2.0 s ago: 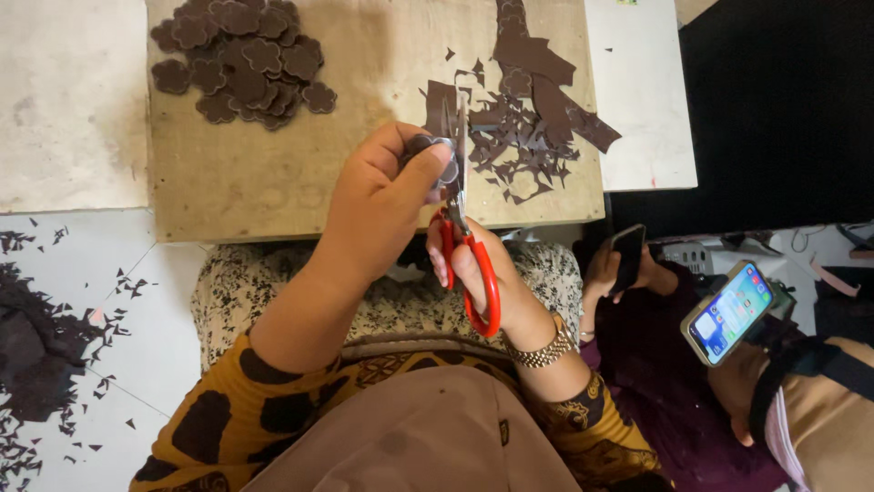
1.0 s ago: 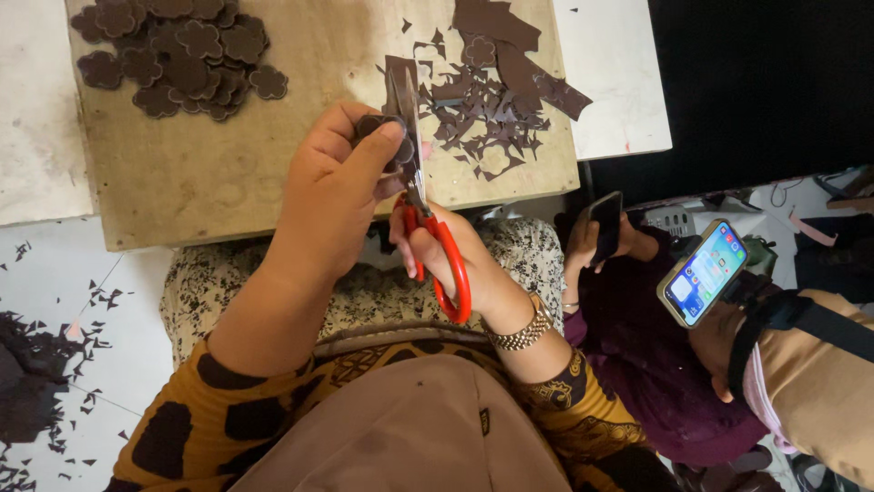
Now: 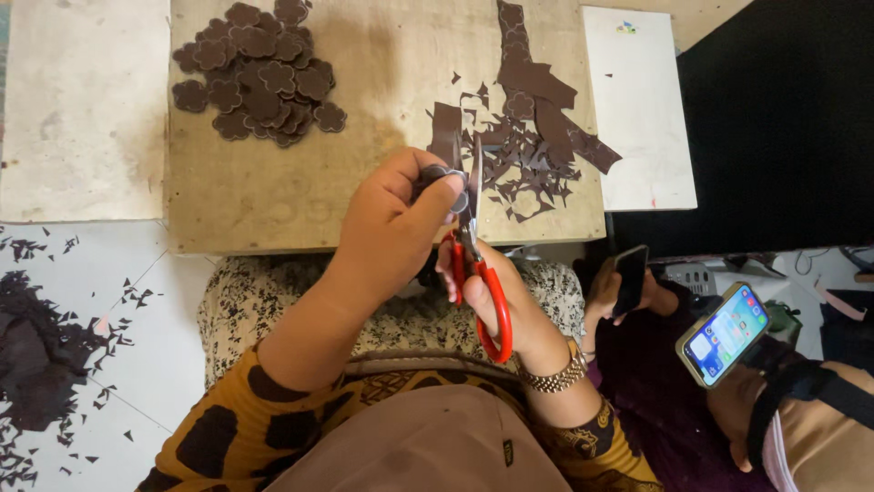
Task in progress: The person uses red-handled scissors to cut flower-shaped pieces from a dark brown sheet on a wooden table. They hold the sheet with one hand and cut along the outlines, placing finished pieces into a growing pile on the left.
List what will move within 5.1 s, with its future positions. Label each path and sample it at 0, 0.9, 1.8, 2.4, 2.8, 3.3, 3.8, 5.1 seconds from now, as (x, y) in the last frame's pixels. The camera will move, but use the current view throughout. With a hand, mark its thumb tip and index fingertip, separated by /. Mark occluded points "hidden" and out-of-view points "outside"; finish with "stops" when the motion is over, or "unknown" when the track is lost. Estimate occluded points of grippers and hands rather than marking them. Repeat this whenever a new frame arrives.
red-handled scissors: (470, 250) (457, 256) (562, 272) (607, 326) (601, 310) (597, 311) (555, 263) (475, 267)
brown flower-shaped cutout: (444, 190) (419, 165) (359, 146) (359, 151) (355, 155) (371, 162) (426, 187) (446, 212)
left hand: (453, 184)/(449, 189) (413, 156)/(419, 151) (353, 139)/(360, 133) (355, 142)/(359, 138) (350, 147)/(357, 143) (370, 153)/(375, 149) (426, 190)/(436, 186) (445, 214)/(449, 210)
right hand: (478, 284)/(440, 269) (441, 289)/(442, 287) (565, 288)/(581, 280) (587, 340)/(590, 350) (581, 319)/(581, 327) (582, 314)/(580, 321) (536, 294)/(524, 283) (480, 301)/(442, 267)

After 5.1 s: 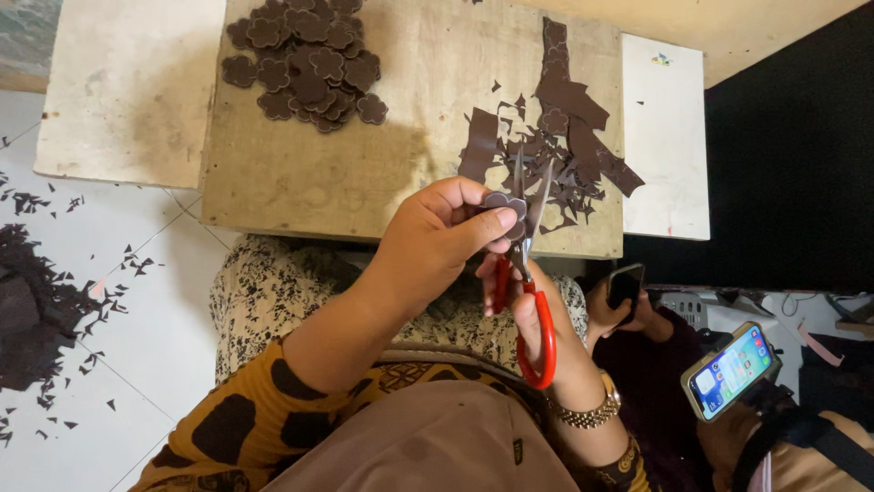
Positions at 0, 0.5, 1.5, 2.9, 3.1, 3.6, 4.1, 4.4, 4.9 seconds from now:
red-handled scissors: (523, 271) (532, 270) (530, 274) (527, 275) (526, 273) (524, 277) (519, 273) (520, 253) (513, 245)
brown flower-shaped cutout: (503, 215) (511, 218) (513, 217) (508, 221) (505, 221) (497, 222) (484, 213) (485, 194) (345, 103)
left hand: (503, 216)/(504, 213) (511, 221)/(508, 222) (512, 220)/(513, 214) (512, 219)/(513, 220) (515, 217)/(515, 218) (510, 220)/(508, 218) (498, 218)/(491, 211) (475, 199)/(495, 184) (382, 122)/(359, 98)
right hand: (533, 303)/(484, 267) (544, 300)/(483, 276) (544, 295)/(486, 275) (539, 304)/(481, 281) (533, 305)/(483, 274) (530, 305)/(490, 276) (516, 293)/(505, 309) (518, 274)/(501, 287) (492, 261)/(495, 260)

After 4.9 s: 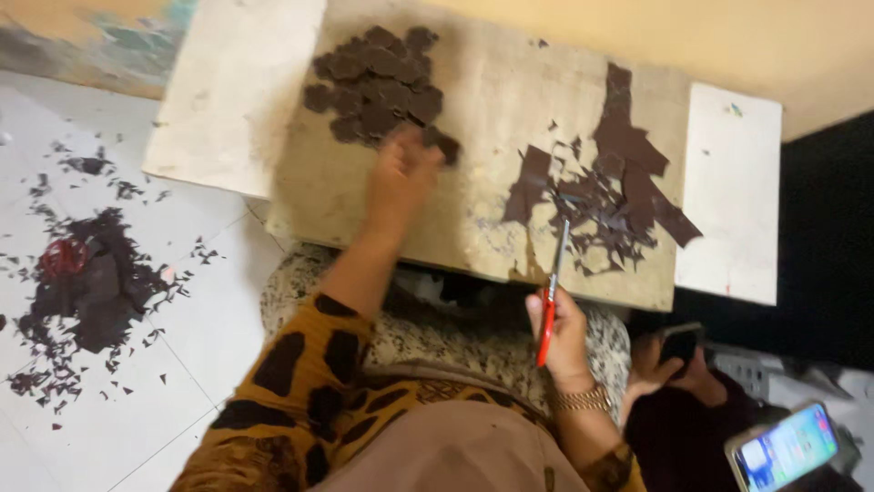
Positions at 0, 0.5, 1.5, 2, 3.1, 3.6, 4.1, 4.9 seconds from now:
red-handled scissors: (553, 284) (552, 290) (551, 291) (566, 288) (588, 264) (595, 236) (608, 193) (572, 183)
short brown strip with flower outlines: (527, 184) (527, 184) (521, 189) (523, 211) (552, 189) stops
left hand: (439, 154)/(420, 131) (507, 236)/(502, 175) (507, 205)/(509, 188) (509, 213)/(514, 185) (596, 197)/(566, 128) (590, 186)/(560, 129) (571, 166)/(548, 120) (503, 191)/(480, 135)
right hand: (530, 297)/(534, 298) (531, 291)/(533, 298) (528, 293)/(531, 301) (537, 290)/(539, 298) (555, 265)/(550, 274) (561, 242)/(564, 246) (583, 210)/(607, 197) (565, 208)/(586, 190)

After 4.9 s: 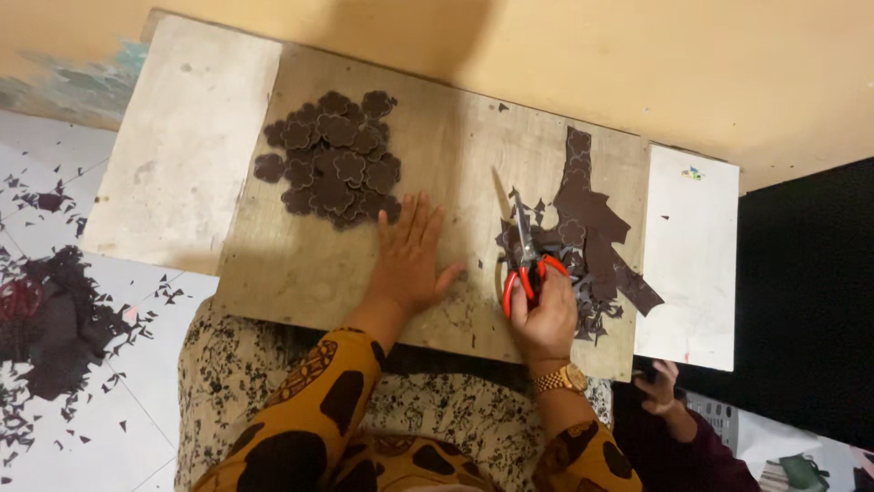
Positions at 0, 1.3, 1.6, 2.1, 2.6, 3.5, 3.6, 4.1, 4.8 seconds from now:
red-handled scissors: (529, 260) (523, 252) (522, 251) (522, 250) (523, 248) (552, 259) stops
left hand: (459, 266)/(435, 209) (476, 220)/(451, 163) (478, 213)/(449, 160) (479, 211)/(447, 158) (480, 236)/(444, 181) (567, 224)/(567, 184) (580, 234)/(579, 199) (568, 233)/(562, 195) (526, 217)/(521, 183)
right hand: (522, 285)/(542, 267) (514, 272)/(540, 257) (515, 274)/(542, 258) (517, 277)/(540, 260) (519, 274)/(542, 256) (535, 278)/(566, 259) stops

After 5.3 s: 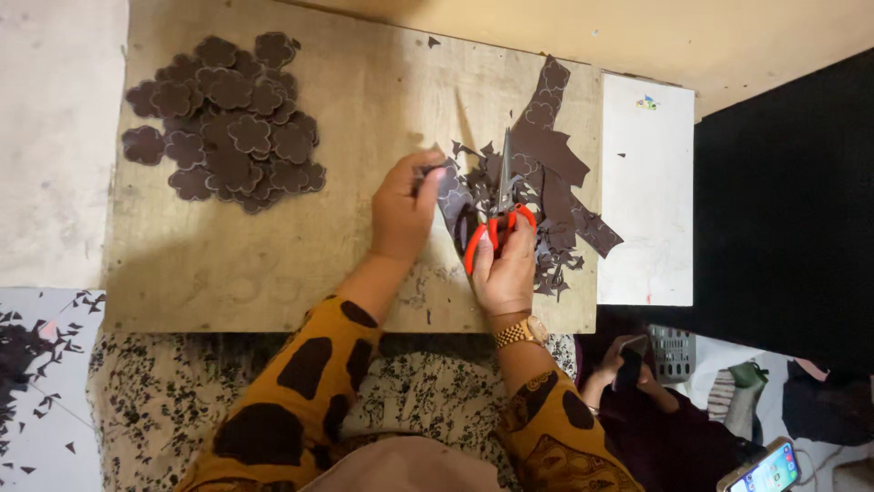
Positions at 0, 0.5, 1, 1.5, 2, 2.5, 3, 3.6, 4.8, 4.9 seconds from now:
red-handled scissors: (501, 212) (497, 204) (495, 207) (494, 205) (493, 205) (496, 203) (410, 211) (412, 268) (491, 417) (488, 429)
short brown strip with flower outlines: (453, 202) (413, 229) (413, 229) (414, 225) (411, 223) (414, 225) (411, 223) (384, 241) (442, 392) (438, 409)
left hand: (440, 174)/(438, 160) (400, 220)/(355, 167) (420, 225)/(377, 173) (420, 224)/(398, 172) (421, 220)/(406, 197) (421, 220)/(406, 196) (415, 220)/(416, 200) (388, 215)/(386, 195) (455, 343)/(464, 344) (459, 355)/(468, 352)
right hand: (484, 236)/(515, 212) (481, 233)/(514, 209) (479, 234)/(511, 208) (479, 233)/(510, 209) (476, 233)/(509, 207) (479, 234)/(512, 208) (427, 242)/(439, 206) (399, 295)/(423, 270) (471, 474)/(449, 396) outside/(439, 404)

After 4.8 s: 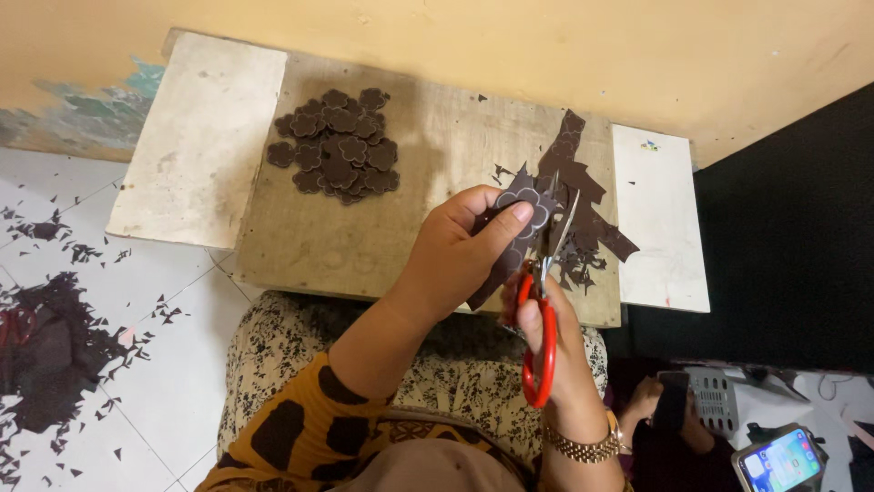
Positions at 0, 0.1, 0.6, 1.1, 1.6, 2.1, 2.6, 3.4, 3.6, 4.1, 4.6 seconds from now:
red-handled scissors: (539, 284) (539, 286) (540, 291) (533, 291) (529, 298) (529, 299) (526, 311) (530, 315) (525, 320) stops
short brown strip with flower outlines: (513, 230) (513, 231) (518, 230) (508, 231) (505, 231) (502, 233) (485, 247) (487, 259) (484, 264) stops
left hand: (519, 212)/(522, 224) (523, 212)/(527, 222) (526, 226)/(520, 238) (519, 230)/(518, 237) (519, 235)/(514, 252) (516, 238)/(506, 256) (497, 254)/(486, 265) (496, 270)/(487, 280) (492, 275)/(483, 287) stops
right hand: (529, 304)/(506, 289) (536, 310)/(500, 292) (543, 307)/(503, 310) (537, 308)/(509, 325) (528, 316)/(495, 316) (526, 318)/(507, 331) (518, 328)/(513, 342) (520, 340)/(527, 349) (522, 347)/(527, 355) (514, 343)/(516, 352) (518, 341)/(513, 351)

